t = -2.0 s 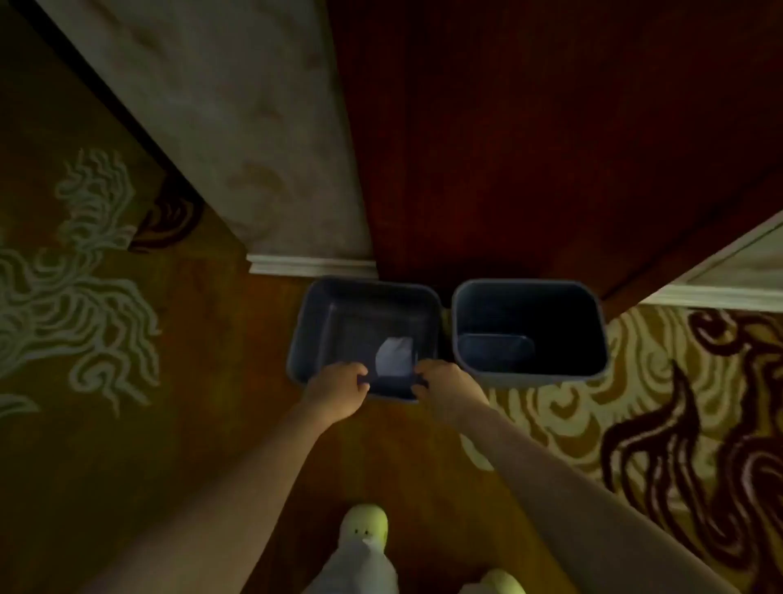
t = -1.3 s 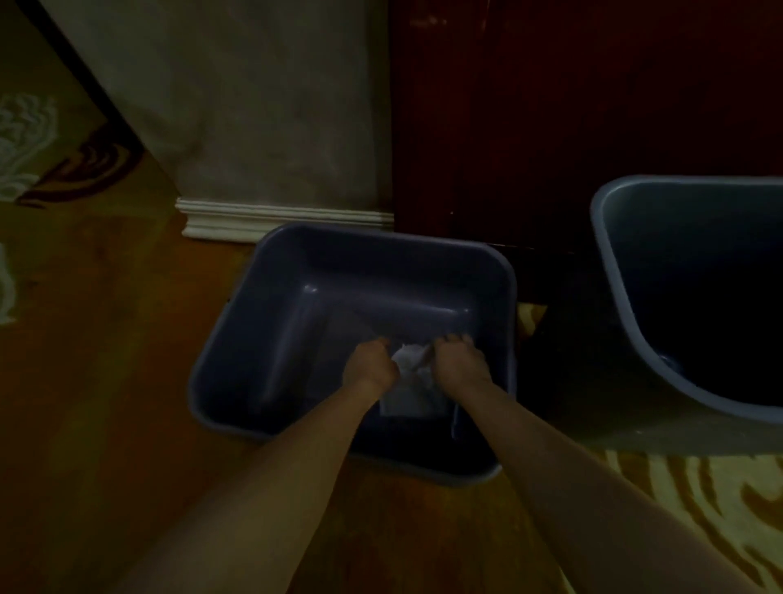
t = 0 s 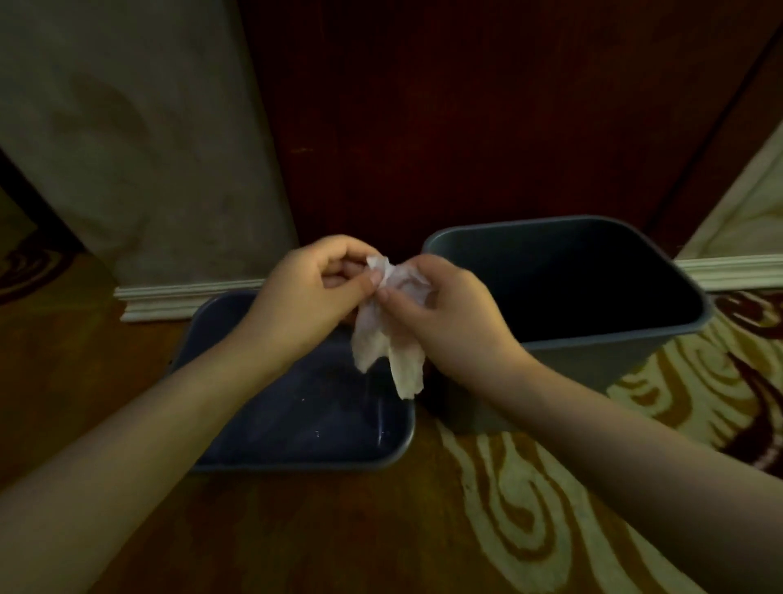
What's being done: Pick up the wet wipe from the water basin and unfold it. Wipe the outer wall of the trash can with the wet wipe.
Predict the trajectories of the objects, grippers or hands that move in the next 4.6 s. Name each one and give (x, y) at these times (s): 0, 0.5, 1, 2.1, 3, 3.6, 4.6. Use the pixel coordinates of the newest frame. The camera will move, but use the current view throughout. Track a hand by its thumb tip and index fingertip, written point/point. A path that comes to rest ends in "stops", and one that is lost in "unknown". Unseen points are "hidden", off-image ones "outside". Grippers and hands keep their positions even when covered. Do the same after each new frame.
white wet wipe: (390, 323) (380, 272) (326, 351) (342, 329) (562, 258) (782, 394) (665, 304)
gray plastic trash can: (563, 316) (563, 316) (563, 316) (563, 316) (563, 316) (521, 323) (593, 359)
left hand: (379, 272)/(392, 261) (357, 255)/(356, 233) (323, 353)/(322, 342) (322, 324)/(330, 323) (529, 244)/(551, 210) (575, 307)/(561, 316) (641, 285)/(634, 286)
right hand: (374, 277)/(377, 285) (375, 248)/(371, 255) (330, 347)/(326, 336) (342, 314)/(340, 295) (577, 234)/(582, 246) outside/(778, 360) (649, 338)/(654, 314)

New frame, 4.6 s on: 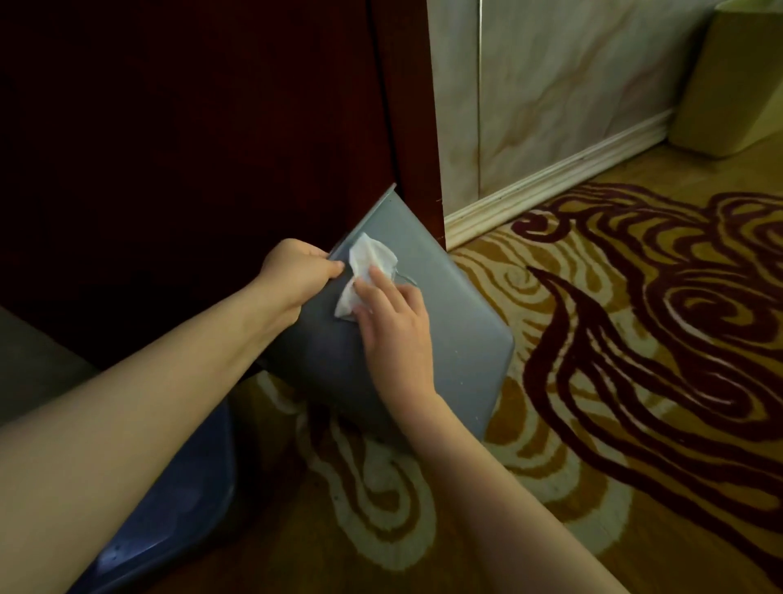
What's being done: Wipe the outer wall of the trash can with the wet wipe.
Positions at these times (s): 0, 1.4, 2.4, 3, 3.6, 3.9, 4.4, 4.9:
white wet wipe: (366, 272) (413, 258) (441, 297) (447, 310) (408, 474) (445, 343) (418, 465) (517, 442)
gray plastic trash can: (398, 328) (383, 332) (382, 330) (387, 335) (398, 326) (395, 336) (393, 330) (371, 343)
left hand: (341, 264)/(344, 265) (340, 236)/(342, 256) (347, 235)/(348, 257) (347, 250)/(354, 265) (341, 247)/(339, 289) (347, 251)/(345, 288) (338, 250)/(348, 275) (289, 259)/(306, 301)
right hand: (359, 308)/(358, 284) (414, 259)/(421, 246) (445, 285)/(437, 279) (451, 306)/(445, 298) (415, 474)/(410, 477) (456, 338)/(452, 335) (424, 467)/(418, 466) (520, 435)/(516, 421)

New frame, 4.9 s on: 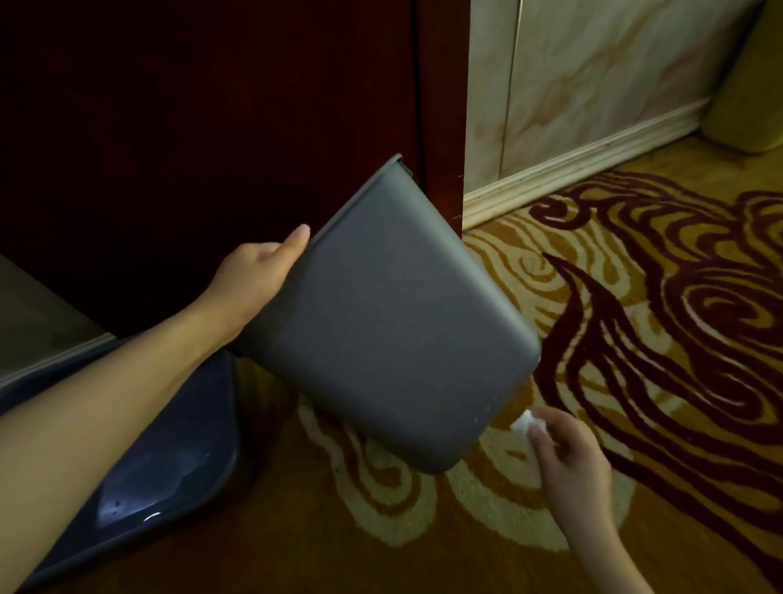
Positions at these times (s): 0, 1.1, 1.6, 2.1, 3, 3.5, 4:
white wet wipe: (529, 429) (462, 494) (415, 467) (384, 464) (373, 434) (412, 467) (425, 467)
left hand: (310, 223)/(324, 270) (382, 183)/(395, 196) (369, 176)/(381, 190) (373, 178)/(387, 191) (369, 181)/(384, 192) (374, 178)/(387, 192) (366, 182)/(380, 195)
right hand: (532, 423)/(529, 408) (467, 487)/(459, 480) (410, 464)/(401, 462) (385, 453)/(376, 458) (385, 449)/(370, 434) (419, 499)/(403, 484) (432, 503)/(417, 482)

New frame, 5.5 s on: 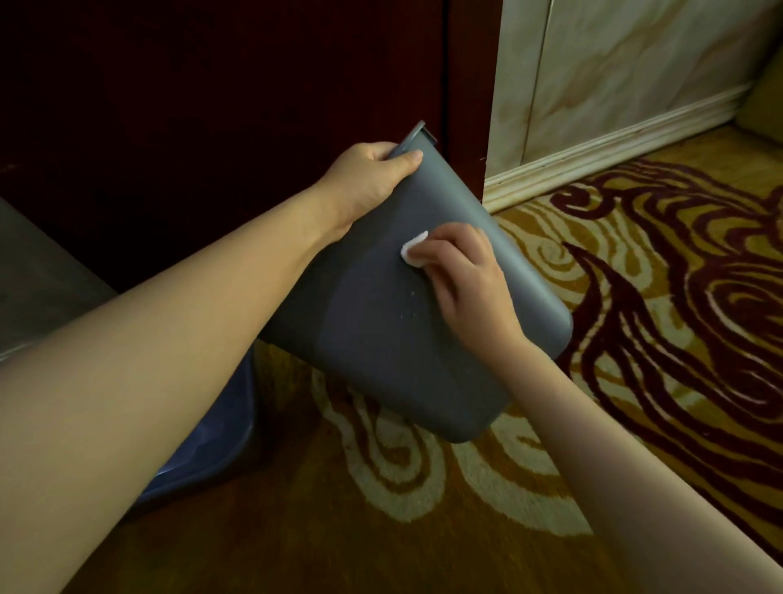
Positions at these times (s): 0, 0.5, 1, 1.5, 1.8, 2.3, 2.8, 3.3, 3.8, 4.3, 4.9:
white wet wipe: (415, 247) (441, 435) (402, 442) (368, 426) (386, 495) (535, 441) (456, 301) (511, 270) (413, 242) (537, 258) (550, 376)
gray plastic trash can: (416, 296) (410, 287) (413, 290) (400, 293) (396, 312) (442, 270) (415, 275) (409, 287) (448, 275) (418, 308) (404, 334)
left hand: (420, 151)/(430, 164) (409, 124)/(424, 164) (411, 132)/(421, 159) (374, 139)/(390, 175) (409, 125)/(379, 158) (370, 216)/(390, 243) (359, 224)/(377, 206) (363, 162)/(376, 200) (377, 160)/(395, 201) (335, 235)/(367, 253) (343, 236)/(342, 238)
right hand: (430, 258)/(423, 249) (453, 457)/(435, 445) (421, 459)/(402, 446) (379, 461)/(365, 439) (383, 519)/(379, 507) (520, 457)/(519, 440) (442, 306)/(441, 278) (521, 276)/(518, 264) (416, 253)/(413, 235) (540, 264)/(539, 250) (549, 385)/(548, 370)

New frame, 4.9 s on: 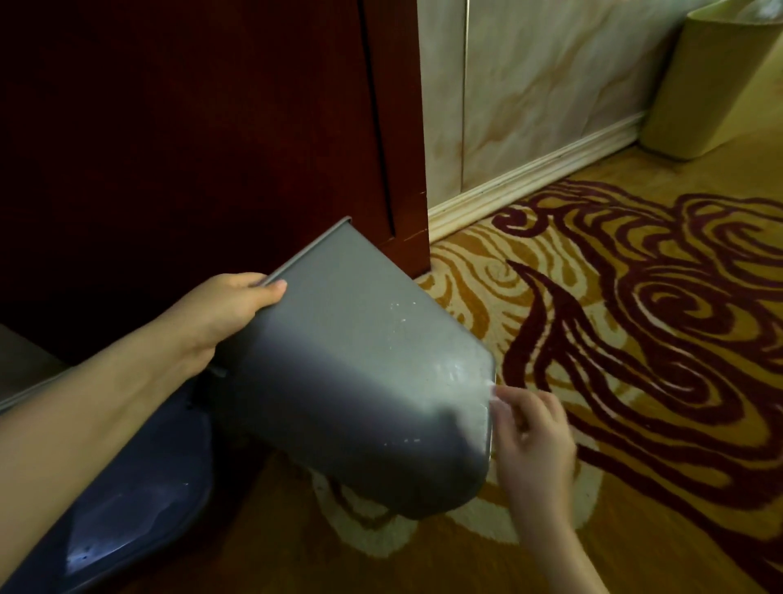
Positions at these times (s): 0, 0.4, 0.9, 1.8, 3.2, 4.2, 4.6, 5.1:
white wet wipe: (494, 394) (432, 455) (418, 444) (373, 404) (435, 354) (383, 294) (471, 324) (361, 305)
gray plastic trash can: (357, 370) (352, 343) (357, 332) (349, 335) (345, 341) (369, 329) (351, 363) (375, 391)
left hand: (288, 284)/(289, 284) (289, 263)/(297, 274) (312, 246)/(321, 250) (285, 252)/(298, 260) (360, 206)/(319, 208) (313, 254)/(332, 246) (232, 229)/(308, 278) (328, 262)/(345, 289)
right hand: (494, 402)/(492, 389) (433, 490)/(425, 465) (439, 483)/(413, 460) (389, 416)/(374, 412) (446, 359)/(433, 357) (386, 318)/(380, 293) (468, 334)/(470, 313) (350, 324)/(342, 297)

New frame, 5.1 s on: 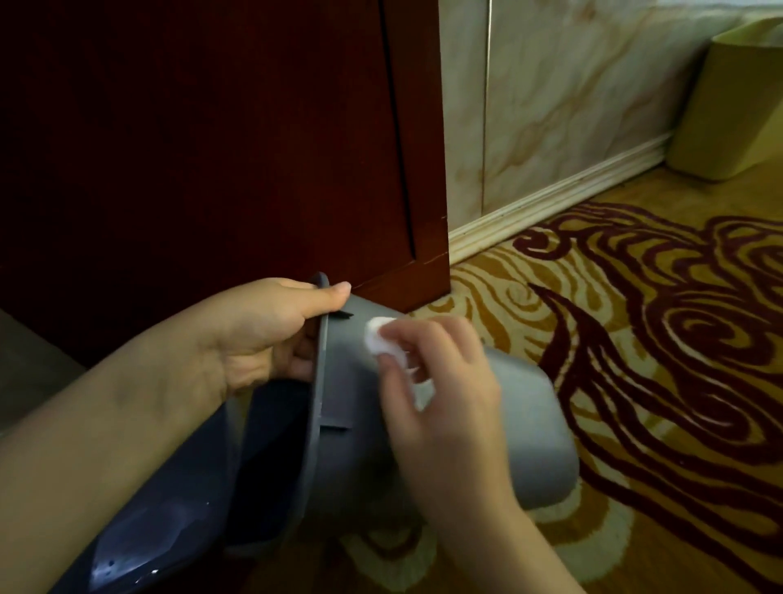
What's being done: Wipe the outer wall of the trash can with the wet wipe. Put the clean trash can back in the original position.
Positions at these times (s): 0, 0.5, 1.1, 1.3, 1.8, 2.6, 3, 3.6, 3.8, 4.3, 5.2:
white wet wipe: (385, 339) (440, 324) (380, 382) (479, 371) (453, 368) (566, 363) (574, 352) (494, 364) (488, 372) (417, 303) (260, 296)
gray plastic trash can: (398, 423) (464, 366) (443, 367) (434, 371) (426, 374) (426, 374) (400, 383) (384, 387) (372, 393) (324, 338) (278, 269)
left hand: (354, 294)/(369, 319) (364, 287)/(383, 290) (341, 296)/(356, 301) (335, 301)/(352, 303) (332, 303)/(358, 299) (348, 306)/(373, 301) (310, 318)/(342, 308) (234, 374)/(257, 386) (222, 416)/(236, 410) (208, 391)/(221, 381) (117, 307)/(122, 276)
right hand: (375, 358)/(368, 331) (443, 336)/(439, 326) (388, 403)/(377, 392) (480, 394)/(476, 376) (454, 386)/(453, 371) (571, 362)/(566, 352) (574, 327)/(561, 308) (493, 356)/(456, 361) (483, 366)/(452, 371) (416, 298)/(405, 296) (309, 264)/(307, 224)

